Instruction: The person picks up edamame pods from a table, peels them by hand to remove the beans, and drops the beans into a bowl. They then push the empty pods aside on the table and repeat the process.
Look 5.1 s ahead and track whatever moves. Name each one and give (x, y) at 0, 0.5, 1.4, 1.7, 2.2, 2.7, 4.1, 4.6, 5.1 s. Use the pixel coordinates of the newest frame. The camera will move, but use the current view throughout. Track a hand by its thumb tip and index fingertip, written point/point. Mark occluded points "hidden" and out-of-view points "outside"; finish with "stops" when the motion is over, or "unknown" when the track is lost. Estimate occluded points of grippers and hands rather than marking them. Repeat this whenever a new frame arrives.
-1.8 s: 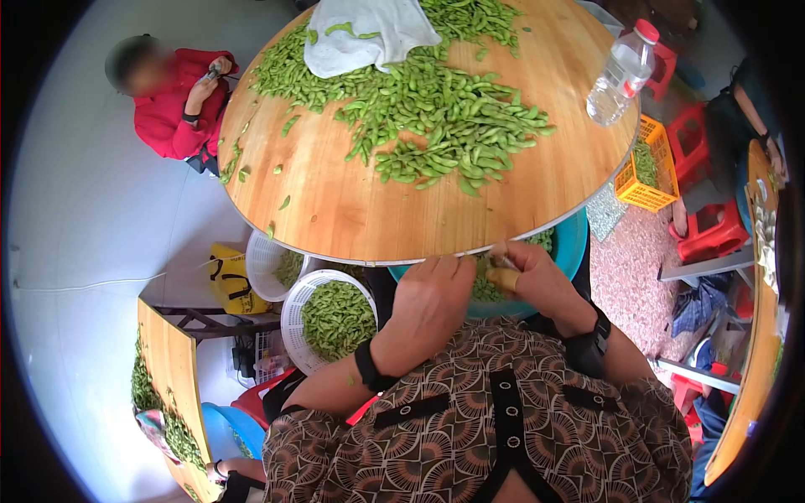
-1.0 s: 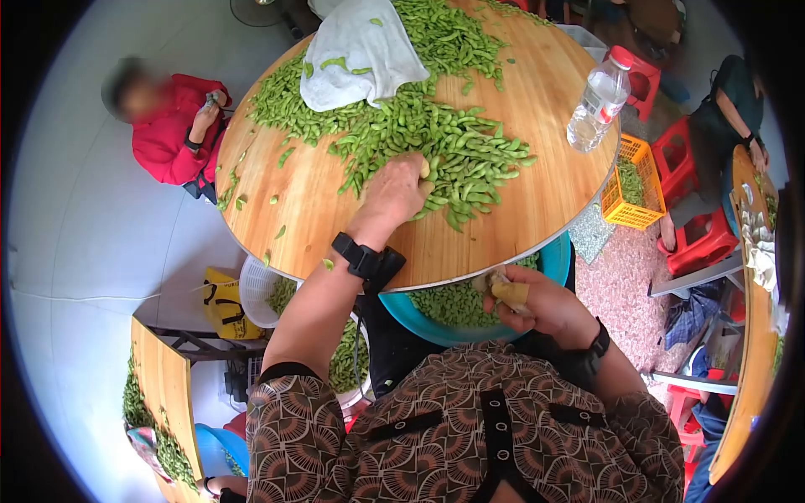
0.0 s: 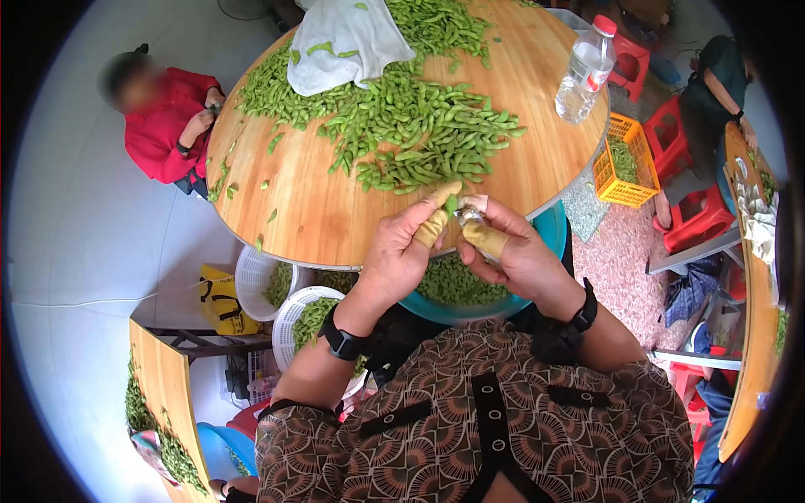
small tape-wrapped knife: (472, 219) (497, 288) (482, 261) (496, 272) (535, 274) (557, 289) (486, 243) (497, 259) (506, 240)
green edamame pod: (452, 204) (468, 265) (471, 265) (461, 244) hidden hidden hidden hidden hidden
green edamame pod: hidden hidden hidden hidden hidden hidden (470, 245) (468, 227) (482, 247)
left hand: (443, 219)/(453, 187) (466, 275)/(470, 259) (468, 284)/(475, 275) (445, 259)/(452, 232) (407, 305)/(408, 292) (472, 294)/(469, 289) (452, 246)/(468, 214) (463, 237)/(462, 226) (474, 251)/(476, 245)
right hand: (471, 223)/(454, 209) (486, 273)/(476, 273) (478, 271)/(481, 257) (484, 262)/(477, 270) (533, 251)/(513, 258) (558, 267)/(541, 269) (478, 245)/(466, 241) (480, 234)/(469, 235) (487, 250)/(492, 233)

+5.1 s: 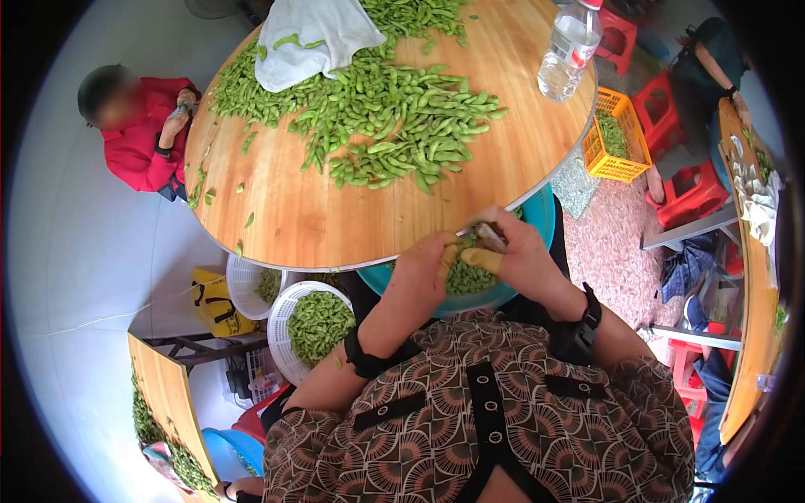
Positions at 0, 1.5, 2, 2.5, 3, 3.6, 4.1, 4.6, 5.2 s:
small tape-wrapped knife: (488, 235) (487, 245) (483, 255) (474, 272) (514, 310) (518, 266) (501, 261) (494, 256) (496, 296)
green edamame pod: (463, 243) (461, 260) (470, 262) (353, 305) hidden hidden hidden hidden hidden
green edamame pod: hidden hidden hidden hidden hidden hidden hidden (469, 247) (463, 268)
left hand: (453, 249)/(456, 241) (453, 262)/(458, 258) (459, 280)/(465, 253) (340, 328)/(329, 310) (383, 275)/(378, 261) (421, 144)/(419, 133) (424, 139)/(419, 133) (462, 264)/(470, 226) (460, 285)/(463, 256)
right hand: (468, 247)/(473, 228) (468, 269)/(466, 265) (468, 270)/(469, 271) (470, 284)/(476, 279) (509, 320)/(504, 316) (508, 255)/(489, 255) (491, 263)/(474, 263) (490, 265)/(473, 253) (483, 280)/(459, 273)

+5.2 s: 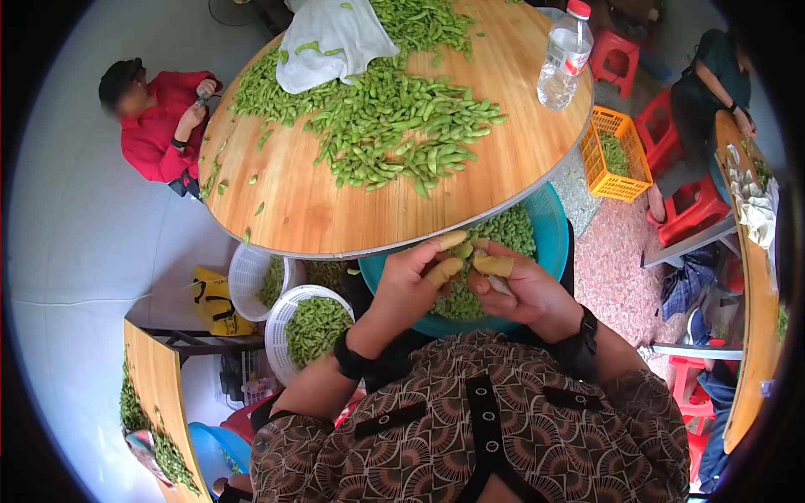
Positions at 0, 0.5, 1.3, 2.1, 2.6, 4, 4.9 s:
small tape-wrapped knife: (493, 277) (483, 262) (485, 256) (477, 259) (494, 228) (491, 257) (489, 252)
green edamame pod: hidden hidden hidden hidden (437, 150) (467, 258) (453, 253)
left hand: (458, 268)/(462, 240) (452, 258)/(454, 253) (463, 279)/(459, 256) (407, 150)/(404, 141) (424, 166)/(424, 156) (460, 264)/(467, 247) (451, 260)/(450, 245)
right hand: (480, 259)/(458, 254) (474, 266)/(466, 263) (470, 273)/(470, 270) (470, 268)/(458, 266) (486, 236)/(470, 229) (485, 262)/(474, 258) (473, 263)/(468, 254)

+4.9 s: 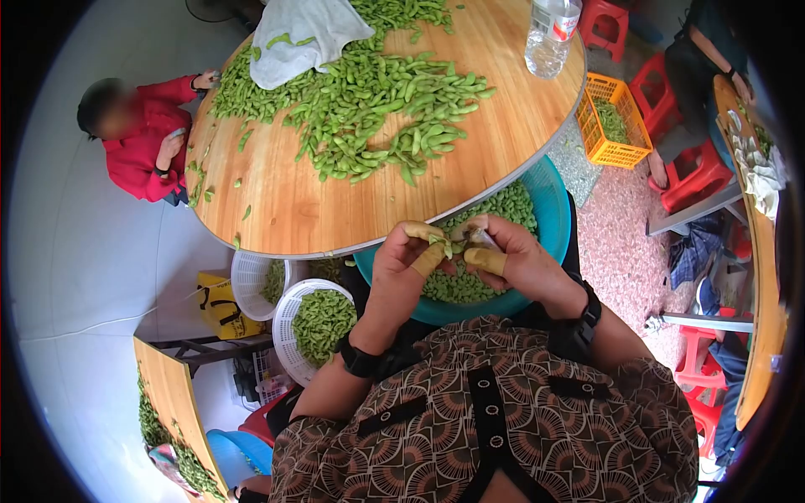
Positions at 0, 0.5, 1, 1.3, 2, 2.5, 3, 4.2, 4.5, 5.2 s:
small tape-wrapped knife: (484, 240) (483, 235) (484, 232) (486, 246) (483, 230) (478, 233) (475, 241) (472, 227) (485, 259) (483, 231)
green edamame pod: (445, 244) (454, 246) (457, 257) (455, 256) (456, 258) (451, 251) hidden hidden hidden hidden
left hand: (445, 250)/(441, 235) (446, 258)/(445, 244) (455, 267)/(458, 255) (450, 263)/(447, 252) (444, 263)/(448, 249) (443, 266)/(441, 256) (357, 160)/(372, 143) (438, 221)/(447, 195) (432, 230)/(453, 220) (446, 245)/(451, 230)
right hand: (468, 253)/(462, 243) (465, 256)/(467, 240) (465, 254)/(460, 249) (466, 234)/(456, 235) (462, 244)/(459, 242) (460, 256)/(462, 248) (464, 245)/(452, 249) (467, 231)/(452, 223) (470, 237)/(448, 235) (468, 240)/(468, 220)

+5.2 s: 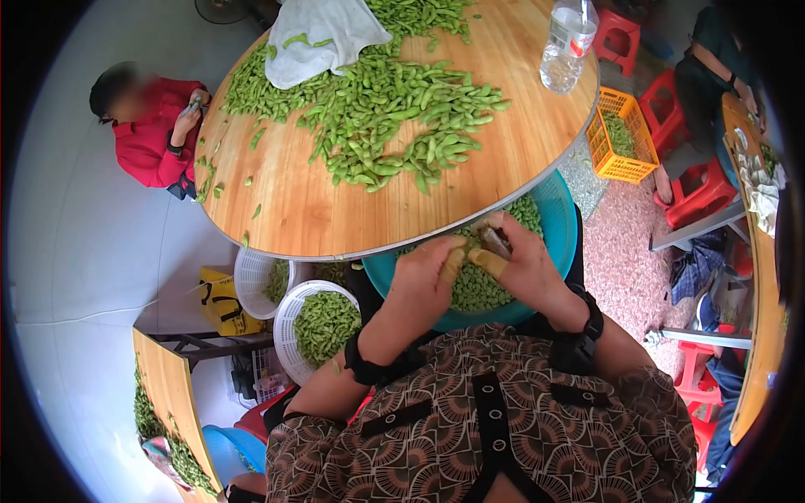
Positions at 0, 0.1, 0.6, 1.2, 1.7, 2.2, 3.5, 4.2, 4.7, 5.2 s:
small tape-wrapped knife: (494, 241) (494, 241) (494, 235) (489, 268) (481, 255) (487, 236) (502, 269) (493, 243) (496, 243) (494, 227)
green edamame pod: hidden hidden hidden hidden (410, 159) (461, 207) (476, 232) (478, 245) (464, 242) (464, 241)
left hand: (458, 254)/(463, 239) (463, 259)/(472, 241) (456, 266)/(455, 240) (369, 187)/(385, 173) (414, 166)/(416, 151) (446, 218)/(450, 197) (467, 249)/(468, 236) (470, 265)/(476, 251) (455, 262)/(453, 248) (456, 261)/(453, 241)
right hand: (479, 251)/(481, 230) (481, 254)/(481, 233) (476, 253)/(478, 241) (476, 250)/(458, 257) (470, 229)/(445, 235) (479, 227)/(459, 215) (487, 245)/(471, 244) (488, 256)/(484, 232) (476, 261)/(478, 253) (475, 249)/(482, 235)

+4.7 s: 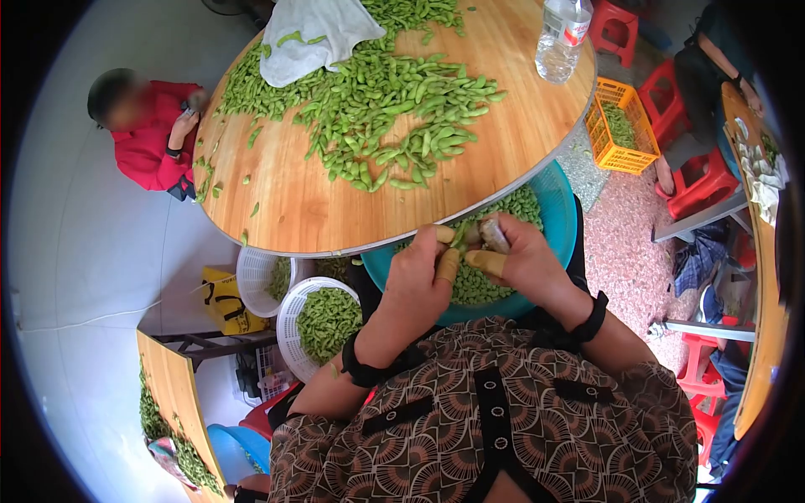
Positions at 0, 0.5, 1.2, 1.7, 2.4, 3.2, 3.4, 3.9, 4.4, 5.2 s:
small tape-wrapped knife: (493, 235) (490, 219) (478, 239) (468, 223) (476, 234) (484, 233) (485, 226) (485, 250) (477, 236) (485, 235)
green edamame pod: hidden hidden hidden (439, 215) (454, 222) (455, 231) (461, 229) hidden hidden hidden
green edamame pod: hidden hidden hidden hidden hidden hidden hidden hidden (391, 157) (455, 213)
left hand: (452, 255)/(450, 241) (452, 254)/(449, 234) (392, 190)/(401, 179) (428, 221)/(431, 204) (441, 230)/(448, 203) (444, 237)/(449, 232) (452, 241)/(456, 227) (373, 178)/(370, 169) (381, 153)/(382, 144) (440, 222)/(451, 197)
right hand: (472, 254)/(474, 246) (471, 241)/(478, 228) (471, 251)/(470, 249) (462, 233)/(448, 228) (469, 238)/(453, 229) (470, 248)/(467, 229) (470, 235)/(476, 217) (471, 230)/(458, 239) (463, 232)/(449, 236) (479, 227)/(459, 215)

